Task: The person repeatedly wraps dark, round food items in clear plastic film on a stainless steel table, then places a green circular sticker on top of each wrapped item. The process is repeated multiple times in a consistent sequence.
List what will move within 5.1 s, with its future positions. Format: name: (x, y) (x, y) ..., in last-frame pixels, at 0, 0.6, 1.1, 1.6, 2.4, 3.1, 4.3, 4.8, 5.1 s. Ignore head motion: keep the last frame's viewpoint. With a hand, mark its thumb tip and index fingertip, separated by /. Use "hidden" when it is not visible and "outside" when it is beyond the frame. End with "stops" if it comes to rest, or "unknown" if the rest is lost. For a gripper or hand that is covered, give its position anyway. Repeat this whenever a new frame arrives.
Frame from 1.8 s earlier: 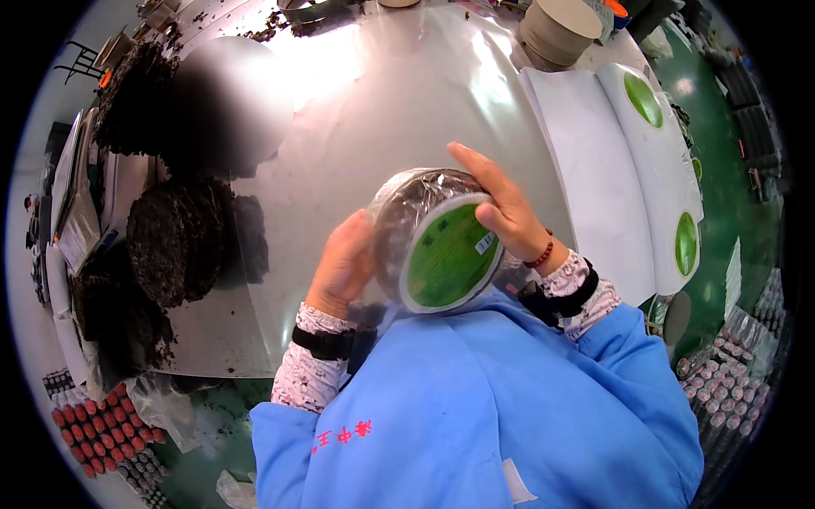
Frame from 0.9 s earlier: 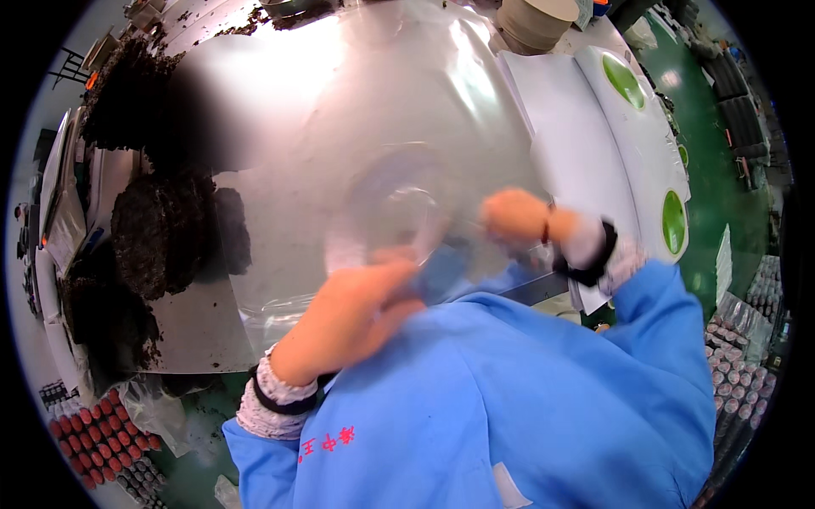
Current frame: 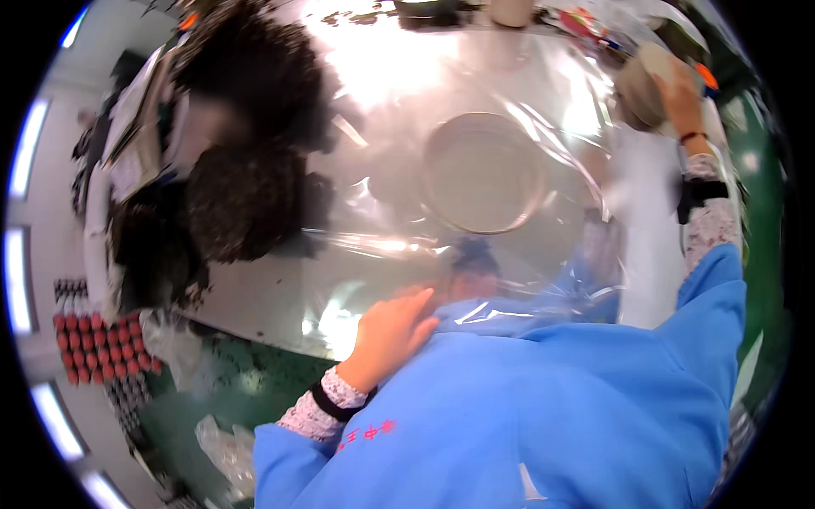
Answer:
round metal ring mold: (483, 173) (483, 173) (483, 173) (483, 173) (485, 186) hidden (488, 189) stops
clear plastic film sheet: (465, 191) (465, 191) (465, 191) (465, 191) (465, 191) (465, 191) (465, 191) (465, 191) (504, 199)
round cardboard disc: (662, 74) (561, 67) hidden hidden hidden hidden hidden hidden hidden
dark round seaweed cake: (233, 201) (234, 205) (440, 131) (478, 174) (481, 183) hidden hidden hidden hidden
dark round seaweed cake: hidden hidden (231, 200) (231, 200) (232, 198) (477, 180) (482, 186) (488, 187) (492, 184)
left hand: (423, 322)/(421, 289) (252, 239)/(230, 204) (429, 202)/(447, 162) (472, 220)/(462, 148) (261, 209)/(236, 184) (397, 167)/(402, 150) (526, 220)/(523, 173) (521, 220)/(521, 173) (520, 217)/(522, 172)
right hand: (650, 88)/(656, 71) (602, 106)/(602, 101) (516, 171)/(530, 111) (491, 214)/(478, 155) (501, 233)/(520, 237) (516, 114)/(514, 109) (494, 135)/(511, 130) (599, 255)/(602, 241) (528, 301)/(513, 291)

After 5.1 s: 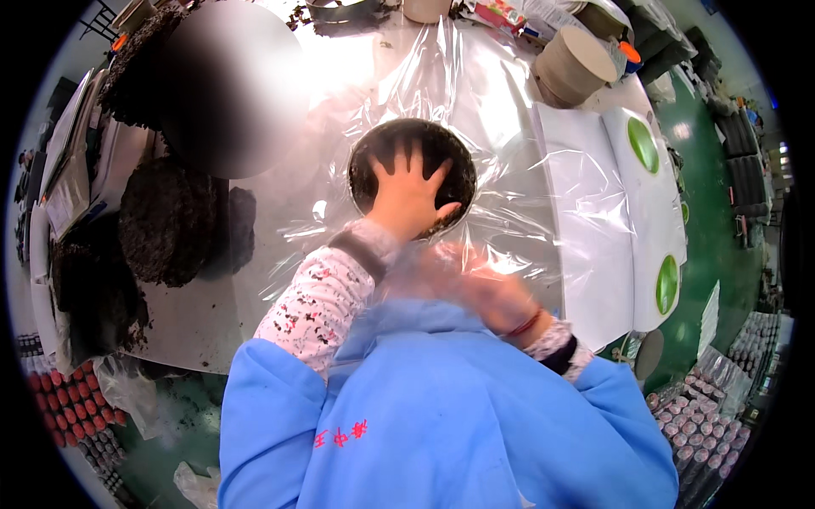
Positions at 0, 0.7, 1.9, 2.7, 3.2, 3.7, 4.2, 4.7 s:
round metal ring mold: (411, 178) (411, 178) (399, 189) (434, 235) stops
clear plastic film sheet: (420, 185) (404, 194) (398, 160) (386, 203) (439, 242) (432, 227) stops
dark round seaweed cake: (411, 177) (402, 183) (399, 188) (434, 235) stops
left hand: (445, 206)/(441, 162) (400, 328)/(404, 253) (426, 197)/(417, 157) (387, 314)/(401, 283) (430, 255)/(442, 239) (449, 268)/(446, 183) (431, 262)/(465, 212) (427, 267)/(454, 212)
right hand: (466, 287)/(448, 280) (395, 251)/(399, 232) (426, 232)/(423, 221) (437, 255)/(440, 233) (448, 242)/(444, 207) (429, 231)/(426, 215) (471, 283)/(474, 262) (608, 268)/(627, 254)

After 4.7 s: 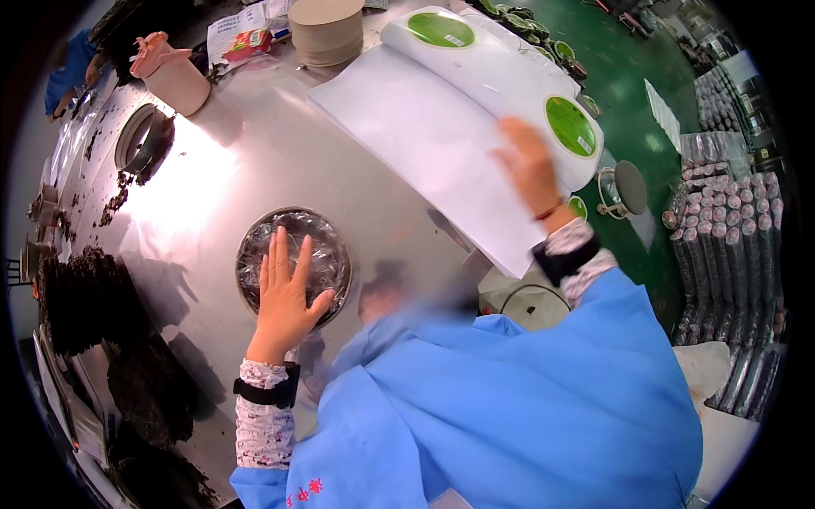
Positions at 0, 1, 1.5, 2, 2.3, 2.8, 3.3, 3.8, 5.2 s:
round metal ring mold: (294, 267) (294, 267) (294, 267) (294, 267) (294, 267) (283, 273) (306, 272) (310, 293) (302, 339)
clear plastic film sheet: (297, 265) (297, 265) (297, 265) (297, 265) (297, 265) (297, 265) (297, 265) (322, 284) hidden
clear plastic film sheet: hidden hidden hidden hidden hidden hidden hidden (246, 289) (298, 287)
dark round seaweed cake: (294, 267) (294, 267) (294, 267) (294, 267) (294, 267) (294, 267) (294, 267) (323, 284) hidden
green circular sticker: (570, 126) (570, 126) (568, 125) (444, 137) (271, 183) (266, 280) (282, 281) (304, 297) hidden
right hand: (491, 167)/(499, 139) (559, 161)/(572, 127) (561, 151)/(564, 135) (727, 118)/(718, 115) (374, 186)/(335, 168) (289, 288)/(257, 263) (300, 289)/(269, 261) (308, 241)/(291, 200) (374, 254)/(376, 248)

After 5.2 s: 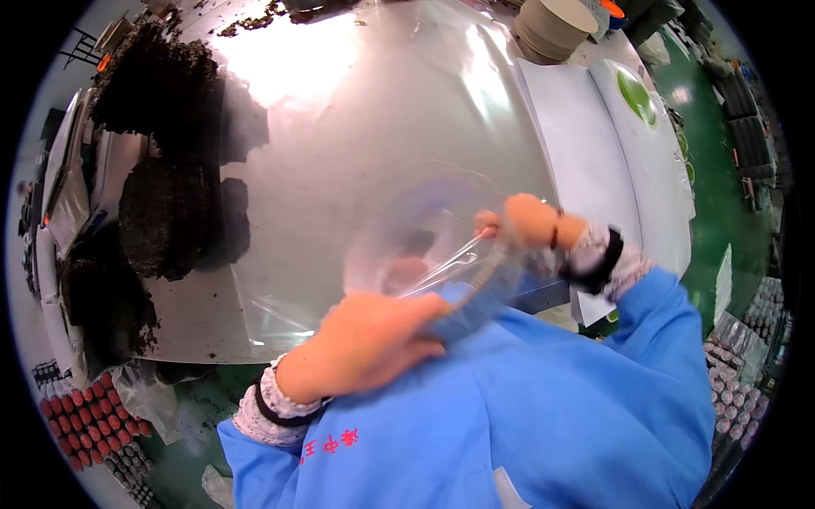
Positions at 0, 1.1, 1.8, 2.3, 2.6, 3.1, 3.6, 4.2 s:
round metal ring mold: (433, 261) (363, 118) (363, 118) (363, 118) (363, 118) (363, 118) (382, 148) (385, 153)
clear plastic film sheet: (395, 210) (371, 155) stops
round cardboard disc: (568, 14) (567, 16) (358, 108) hidden hidden hidden hidden hidden
dark round seaweed cake: (159, 216) (159, 216) (140, 165) (368, 123) (388, 152) (391, 156) (383, 156) hidden
dark round seaweed cake: hidden hidden hidden (162, 219) (162, 219) (162, 219) (107, 177) (382, 150)
left hand: (428, 344)/(442, 312) (280, 269)/(264, 233) (167, 212)/(143, 176) (367, 173)/(352, 95) (384, 199)/(367, 128) (286, 243)/(246, 197) (122, 219)/(107, 197) (413, 159)/(398, 145)
right hand: (485, 227)/(489, 223) (569, 27)/(574, 13) (410, 139)/(401, 124) (398, 157)/(385, 109) (411, 177)/(399, 139) (368, 203)/(341, 161) (399, 211)/(424, 196) (401, 93)/(410, 89)

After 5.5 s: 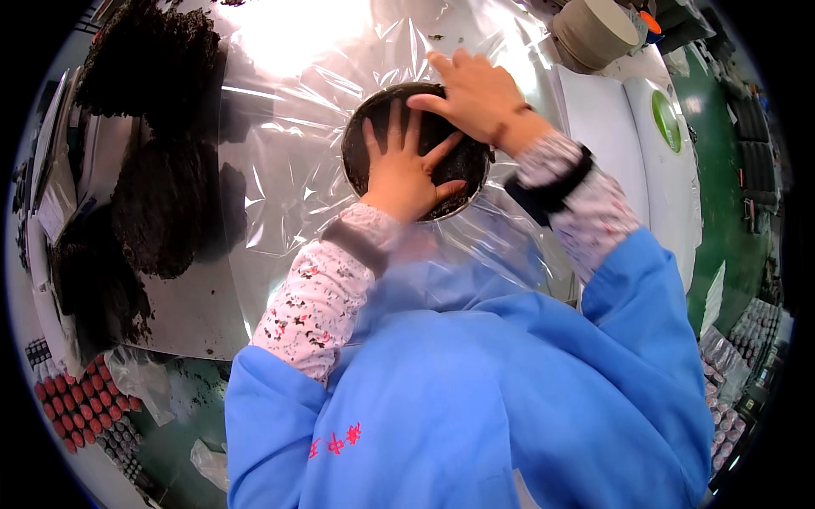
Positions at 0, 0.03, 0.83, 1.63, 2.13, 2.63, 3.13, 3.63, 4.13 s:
round metal ring mold: (418, 153) (418, 153) (418, 153) (418, 153) (434, 197) (448, 206) stops
clear plastic film sheet: (401, 159) (401, 159) (414, 167) (381, 164) (406, 139) (386, 185) (474, 212) (468, 203) (473, 214)
dark round seaweed cake: (416, 151) (414, 151) (412, 150) (418, 146) (434, 197) (448, 206) (456, 208) stops
left hand: (458, 182)/(460, 133) (456, 183)/(457, 134) (449, 183)/(449, 132) (409, 269)/(376, 215) (463, 230)/(452, 145) (457, 266)/(465, 244) (459, 233)/(468, 217) (452, 223)/(476, 165) (466, 227)/(483, 197)
right hand: (426, 96)/(451, 63) (438, 103)/(460, 55) (462, 262)/(447, 238) (398, 205)/(419, 203) (496, 115)/(483, 107) (473, 216)/(461, 190) (472, 215)/(470, 183) (463, 223)/(458, 207) (607, 159)/(612, 146)

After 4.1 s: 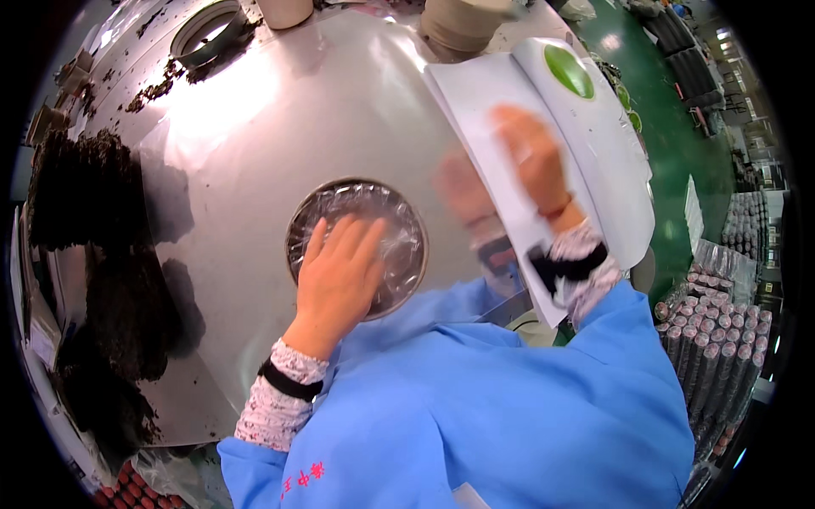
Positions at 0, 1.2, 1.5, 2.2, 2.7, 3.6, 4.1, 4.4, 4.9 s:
round metal ring mold: (357, 248) (357, 248) (358, 254) (356, 248) (365, 243) (321, 274) (321, 264) (319, 268) (326, 215)
clear plastic film sheet: (359, 246) (359, 246) (359, 246) (359, 246) (359, 250) (648, 76) hidden hidden hidden
clear plastic film sheet: hidden hidden hidden hidden hidden (326, 256) (326, 256) (327, 263) (265, 283)
dark round seaweed cake: (357, 248) (357, 248) (357, 248) (357, 248) (364, 244) (646, 72) hidden hidden hidden
green circular sticker: (568, 71) (416, 177) (363, 219) (350, 249) (361, 244) (651, 74) hidden hidden hidden
white sticker backing sheet: (605, 146) (567, 107) (538, 182) (524, 189) stops
left hand: (379, 264)/(385, 230) (377, 253)/(373, 234) (372, 263)/(366, 238) (317, 267)/(298, 233) (298, 255)/(297, 232) (333, 310)/(311, 263) (364, 337)/(367, 301) (367, 333)/(370, 307) (396, 285)/(394, 248)
right hand: (505, 142)/(506, 126) (565, 64)/(573, 66) (428, 255)/(403, 237) (341, 282)/(315, 236) (374, 184)/(373, 151) (456, 293)/(454, 267) (448, 306)/(459, 289) (447, 298)/(451, 283) (420, 231)/(448, 204)

